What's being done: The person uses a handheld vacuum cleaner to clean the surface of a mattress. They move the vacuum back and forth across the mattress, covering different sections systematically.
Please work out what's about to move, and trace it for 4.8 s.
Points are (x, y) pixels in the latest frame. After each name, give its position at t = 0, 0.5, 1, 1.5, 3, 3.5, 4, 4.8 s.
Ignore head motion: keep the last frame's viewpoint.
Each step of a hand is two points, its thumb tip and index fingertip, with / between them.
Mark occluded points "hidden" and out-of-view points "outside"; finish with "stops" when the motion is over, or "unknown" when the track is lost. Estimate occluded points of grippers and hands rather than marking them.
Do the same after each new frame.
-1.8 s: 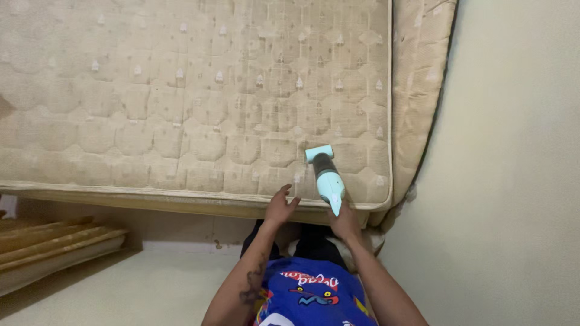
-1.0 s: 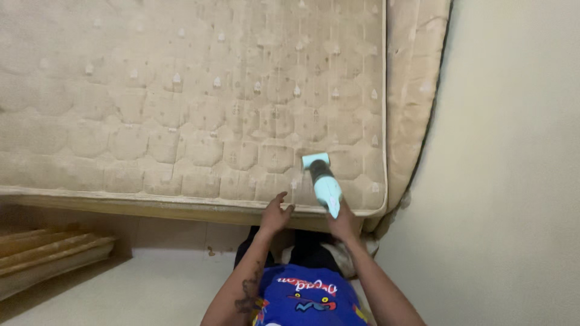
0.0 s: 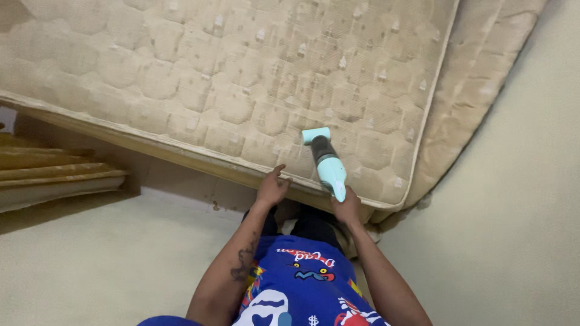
mint green handheld vacuum: (327, 163) (323, 143) (323, 161) (305, 136) (334, 182) (327, 166) (325, 149) (339, 162)
left hand: (290, 179)/(283, 164) (286, 174)/(278, 158) (290, 178)/(282, 163) (279, 174)/(270, 158) (296, 182)/(289, 166) (287, 181)/(280, 165) (288, 181)/(281, 165) (298, 185)/(293, 168)
right hand: (332, 196)/(338, 191) (328, 175)/(334, 172) (330, 195)/(334, 188) (314, 171)/(318, 162) (344, 221)/(348, 209) (335, 200)/(338, 191) (330, 182)/(335, 173) (338, 193)/(340, 190)

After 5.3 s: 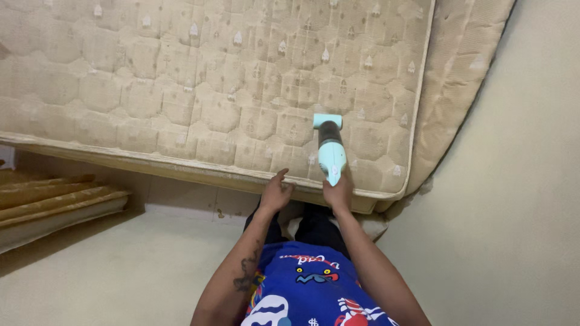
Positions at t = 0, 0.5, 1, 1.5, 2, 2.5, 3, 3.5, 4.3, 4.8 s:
mint green handheld vacuum: (331, 148) (342, 166) (349, 151) (352, 172) (357, 153) (360, 176) (364, 156) (366, 173) (373, 164) (372, 172)
left hand: (294, 184)/(286, 168) (304, 185)/(297, 169) (308, 184)/(299, 168) (312, 184)/(304, 167) (314, 184)/(306, 166) (325, 186)/(318, 169) (333, 184)/(327, 167) (340, 189)/(335, 172) (343, 187)/(339, 169) (347, 191)/(343, 173)
right hand: (325, 180)/(330, 174) (338, 201)/(345, 194) (343, 183)/(349, 179) (347, 207)/(353, 202) (353, 186)/(359, 182) (355, 210)/(359, 206) (357, 189)/(364, 188) (358, 209)/(364, 205) (365, 197)/(371, 191) (365, 206)/(367, 203)

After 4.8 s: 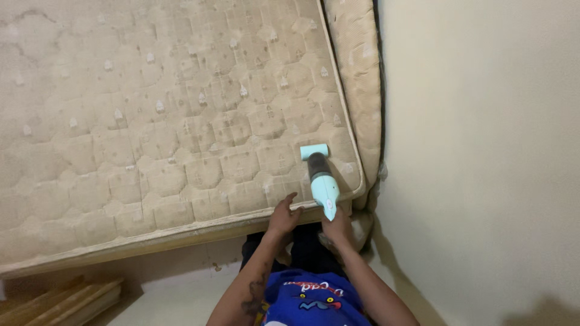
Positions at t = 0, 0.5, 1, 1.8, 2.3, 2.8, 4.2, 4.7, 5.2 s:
mint green handheld vacuum: (322, 180) (324, 165) (333, 181) (344, 174) (347, 164) (346, 175) (346, 172) (351, 187) (327, 188)
left hand: (302, 208)/(295, 192) (302, 203)/(295, 187) (311, 206)/(304, 190) (311, 205)/(305, 189) (312, 203)/(305, 187) (314, 204)/(307, 189) (312, 207)/(305, 191) stops
right hand: (326, 216)/(329, 212) (325, 199)/(333, 194) (334, 217)/(339, 211) (343, 210)/(348, 206) (345, 194)/(354, 187) (345, 211)/(349, 205) (347, 206)/(352, 202) (351, 223)/(357, 219) (338, 227)/(339, 217)

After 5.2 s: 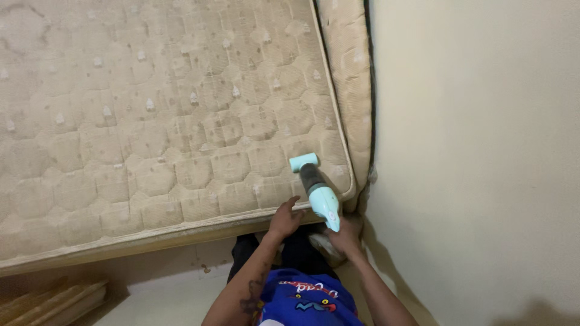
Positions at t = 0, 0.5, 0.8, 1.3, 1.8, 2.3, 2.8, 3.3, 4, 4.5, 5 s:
mint green handheld vacuum: (317, 190) (301, 185) (266, 189) (188, 203) (136, 218) (160, 156) (169, 88) (158, 41) (169, 40) (150, 30) (167, 33)
left hand: (304, 212)/(298, 196) (298, 212)/(291, 196) (275, 212)/(262, 200) (206, 207)/(191, 210) (151, 216)/(143, 226) (178, 158)/(161, 171) (180, 83)/(169, 105) (164, 37)/(148, 55) (171, 35)/(161, 59) (151, 27)/(140, 48) (165, 25)/(155, 46)
right hand: (327, 229)/(329, 219) (317, 219)/(316, 209) (297, 217)/(289, 203) (215, 218)/(208, 206) (171, 222)/(168, 212) (196, 161)/(192, 161) (202, 89)/(196, 91) (193, 54)/(179, 44) (220, 57)/(194, 54) (196, 51)/(175, 37) (217, 57)/(200, 42)

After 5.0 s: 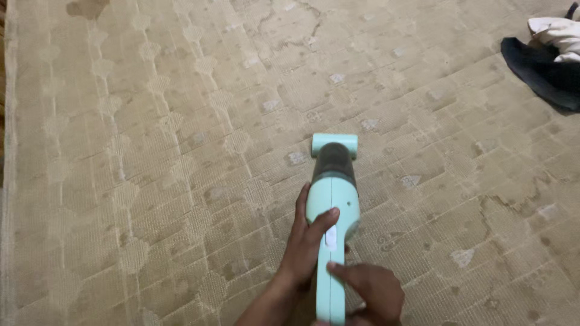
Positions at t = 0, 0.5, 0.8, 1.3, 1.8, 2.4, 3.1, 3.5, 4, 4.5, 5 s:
mint green handheld vacuum: (333, 206) (337, 153) (311, 167) (331, 176) (336, 191) (344, 190) (235, 237) (145, 264) (65, 302) (47, 245) outside
left hand: (336, 210)/(308, 185) (338, 211)/(322, 191) (295, 221)/(286, 205) (316, 213)/(306, 222) (314, 229)/(305, 236) (322, 219)/(309, 234) (219, 290)/(217, 281) (140, 319)/(150, 309) outside outside/(15, 292) outside/(5, 295)
right hand: (324, 317)/(341, 272) (325, 261)/(351, 231) (366, 221)/(380, 195) (369, 211)/(380, 188) (396, 207)/(411, 187) (394, 207)/(413, 187) (288, 268)/(292, 235) (275, 270)/(283, 267) outside (45, 289)/(54, 293) outside

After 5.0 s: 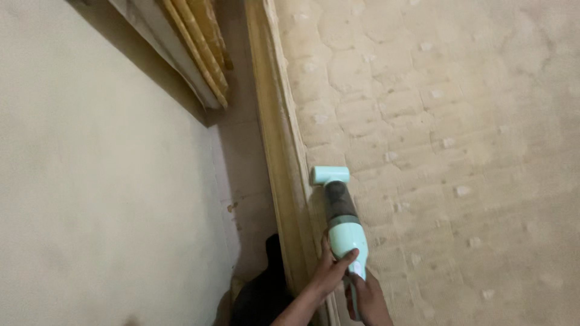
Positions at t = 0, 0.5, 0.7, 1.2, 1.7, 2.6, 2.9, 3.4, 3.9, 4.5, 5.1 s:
mint green handheld vacuum: (345, 234) (336, 217) (347, 234) (348, 309) (342, 278) (334, 246) (333, 249) (343, 276) (339, 229) (345, 270) (349, 232)
left hand: (357, 246)/(326, 230) (346, 236)/(321, 217) (354, 261)/(324, 237) outside/(324, 305) (346, 307)/(319, 275) (333, 273)/(315, 249) (325, 265)/(313, 245) (328, 293)/(310, 267) (331, 250)/(320, 232) (333, 293)/(318, 268) (325, 257)/(312, 227)
right hand: (355, 272)/(344, 273) (343, 255)/(337, 260) (351, 279)/(343, 288) outside outside (333, 295)/(332, 293) (332, 304)/(336, 301) outside (340, 274)/(341, 275) (342, 321)/(344, 319) (344, 271)/(341, 278)

